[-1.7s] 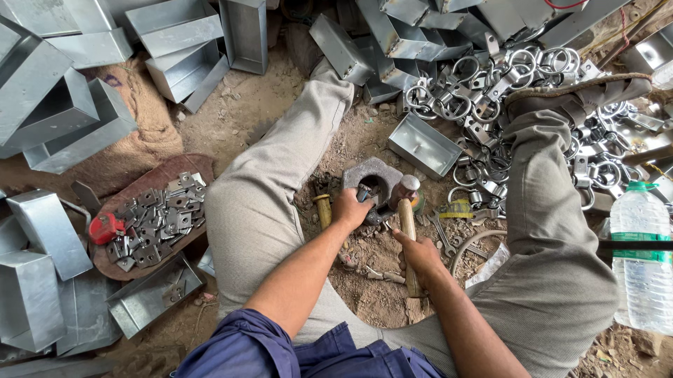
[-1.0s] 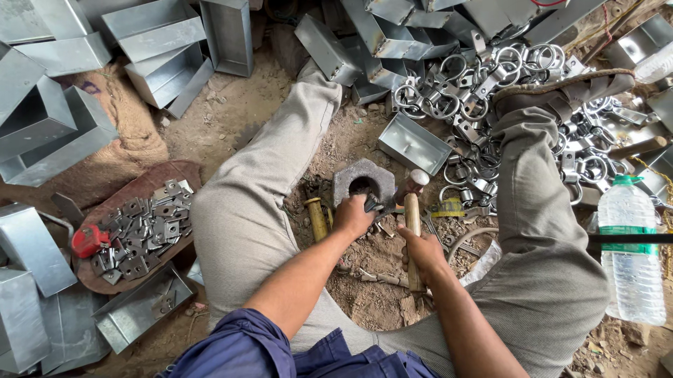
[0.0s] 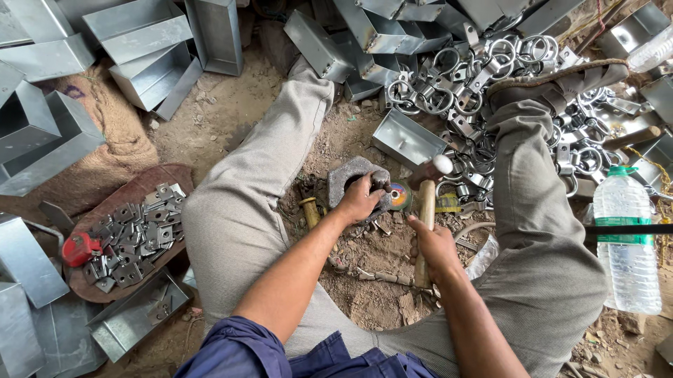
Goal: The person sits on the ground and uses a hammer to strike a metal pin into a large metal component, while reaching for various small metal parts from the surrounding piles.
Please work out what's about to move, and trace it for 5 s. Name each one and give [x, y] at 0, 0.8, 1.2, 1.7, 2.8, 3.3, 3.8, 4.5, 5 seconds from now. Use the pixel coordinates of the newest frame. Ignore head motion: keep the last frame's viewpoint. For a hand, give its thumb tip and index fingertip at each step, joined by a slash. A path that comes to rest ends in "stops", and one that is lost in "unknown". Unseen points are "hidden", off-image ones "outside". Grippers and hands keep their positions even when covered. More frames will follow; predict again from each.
hammer with wooden handle: [427, 207] [417, 209] [442, 215] [491, 184] [411, 208] [397, 227] [402, 219] [386, 227] [416, 214]
steel punch pin: [379, 181] [383, 191] [387, 197] [369, 187] [357, 190] [355, 202] [362, 196] [355, 198] [360, 196]
left hand: [384, 192]/[383, 180] [383, 201]/[384, 193] [389, 212]/[389, 202] [377, 201]/[376, 191] [371, 207]/[362, 188] [368, 202]/[365, 192] [369, 209]/[363, 196] stops
right hand: [410, 220]/[412, 232] [420, 226]/[419, 253] [422, 233]/[420, 259] [489, 217]/[477, 248] [417, 228]/[418, 256] [400, 238]/[407, 265] [406, 226]/[407, 253] [396, 236]/[399, 264] [413, 229]/[407, 250]

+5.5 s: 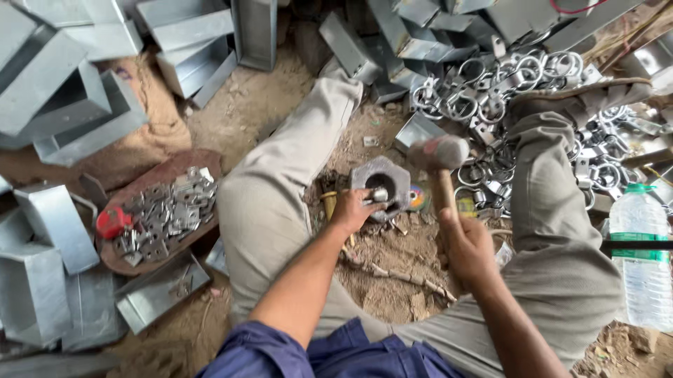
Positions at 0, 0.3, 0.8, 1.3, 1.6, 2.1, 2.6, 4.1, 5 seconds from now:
hammer with wooden handle: [445, 194] [430, 228] [422, 221] [410, 216] stops
steel punch pin: [375, 195] [362, 175] [370, 161] [385, 159] [380, 154] [362, 141] [344, 137] [419, 186] hidden
small flat metal plate: [370, 141] [370, 141] [370, 141] [370, 141] [370, 141] [370, 141] [369, 147] [435, 182] hidden
left hand: [384, 210]/[377, 196] [379, 181]/[377, 182] [387, 166]/[379, 166] [402, 157]/[395, 161] [396, 149]/[391, 152] [375, 137]/[376, 143] [359, 129]/[360, 138] [437, 190]/[422, 190] [211, 241]/[201, 239]
right hand: [443, 217]/[437, 238] [426, 244]/[428, 262] [419, 249]/[433, 237] [465, 165]/[465, 165] [495, 113]/[502, 115] [489, 107]/[486, 115] [375, 147]/[370, 142] [447, 179]/[450, 163] [444, 185]/[432, 181]

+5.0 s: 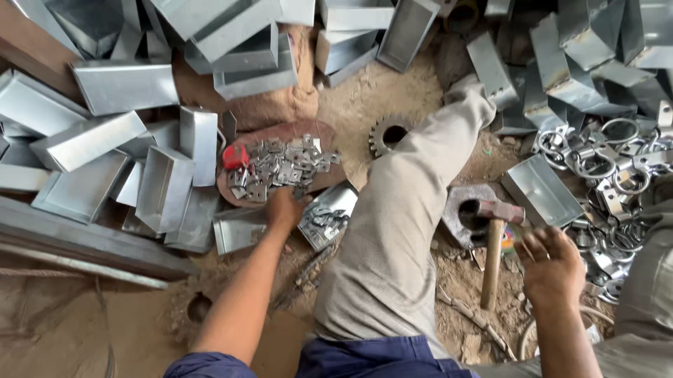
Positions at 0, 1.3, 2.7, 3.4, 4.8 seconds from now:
hammer with wooden handle: [494, 250] [502, 243] outside [513, 260] [564, 268]
steel punch pin: hidden [298, 121] [461, 196] [458, 208] [500, 213]
left hand: [308, 192]/[299, 186] [320, 130]/[316, 126] [466, 208]/[462, 208] [454, 218]/[462, 214] [508, 227]/[504, 221]
right hand: [563, 232]/[550, 223] [485, 256]/[502, 258] outside/[656, 312] [507, 270]/[500, 290] [549, 273]/[535, 293]

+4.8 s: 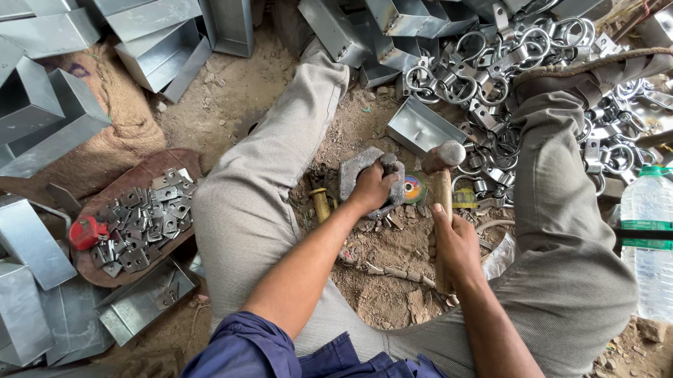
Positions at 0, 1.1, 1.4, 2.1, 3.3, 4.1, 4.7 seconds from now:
hammer with wooden handle: [444, 200] [437, 197] [594, 144] [587, 143] [424, 195] [597, 159] [477, 190]
steel punch pin: [387, 164] [393, 175] [395, 177] [397, 181] [373, 182] [379, 184] [377, 178]
left hand: [397, 175]/[394, 169] [396, 188]/[399, 178] [398, 189]/[399, 175] [399, 195]/[397, 183] [383, 196]/[379, 180] [385, 195]/[381, 179] [381, 195]/[372, 175]
right hand: [436, 209]/[432, 232] [443, 217]/[438, 241] [548, 183]/[515, 209] [524, 191]/[508, 209] [433, 219]/[437, 244] [504, 227]/[506, 233] [464, 235]/[470, 259]

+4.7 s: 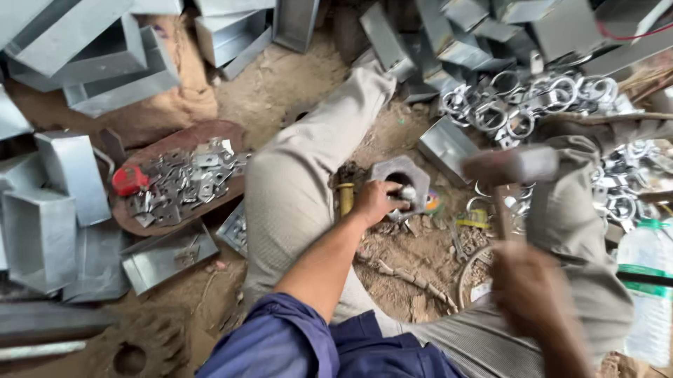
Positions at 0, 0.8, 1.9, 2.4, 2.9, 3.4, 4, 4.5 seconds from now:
hammer with wooden handle: [505, 215] [525, 210] [447, 230] [427, 222] [436, 231] [438, 232] [442, 211] [442, 211]
steel punch pin: [403, 193] [397, 195] [393, 195] [390, 194] [391, 193] [391, 172] [399, 171] [396, 186]
left hand: [404, 209]/[398, 189] [404, 208]/[399, 191] [401, 207]/[398, 193] [405, 207]/[402, 195] [403, 205]/[400, 192] [404, 182]/[399, 176] [413, 178]/[408, 174] [412, 193]/[408, 185]
right hand: [487, 255]/[488, 279] [512, 239]/[502, 267] [448, 248]/[443, 271] [430, 244]/[433, 269] [438, 253]/[432, 270] [432, 256]/[439, 257] [654, 328]/[644, 312] outside

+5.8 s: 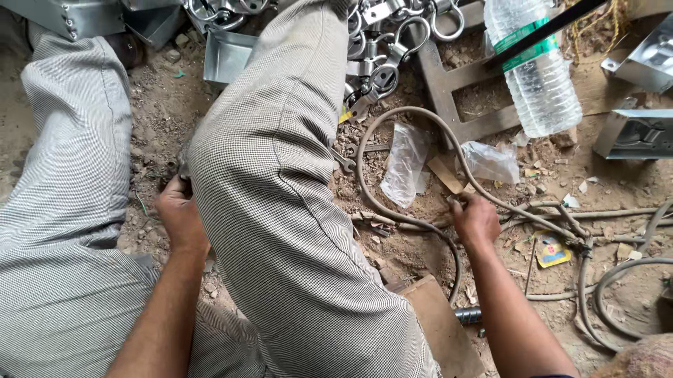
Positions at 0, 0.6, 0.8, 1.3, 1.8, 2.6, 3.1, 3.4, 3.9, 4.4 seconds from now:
steel punch pin: [185, 181] [188, 162] [186, 153] [151, 118] [239, 153] outside outside outside outside outside
left hand: [206, 175]/[206, 172] [209, 158]/[204, 155] [204, 144]/[200, 141] [166, 109]/[178, 113] [266, 153]/[245, 151] outside outside outside outside outside
right hand: [450, 204]/[456, 201] [461, 194]/[468, 188] [466, 188]/[474, 187] [556, 197]/[549, 199] [572, 101]/[555, 105] outside outside outside outside outside

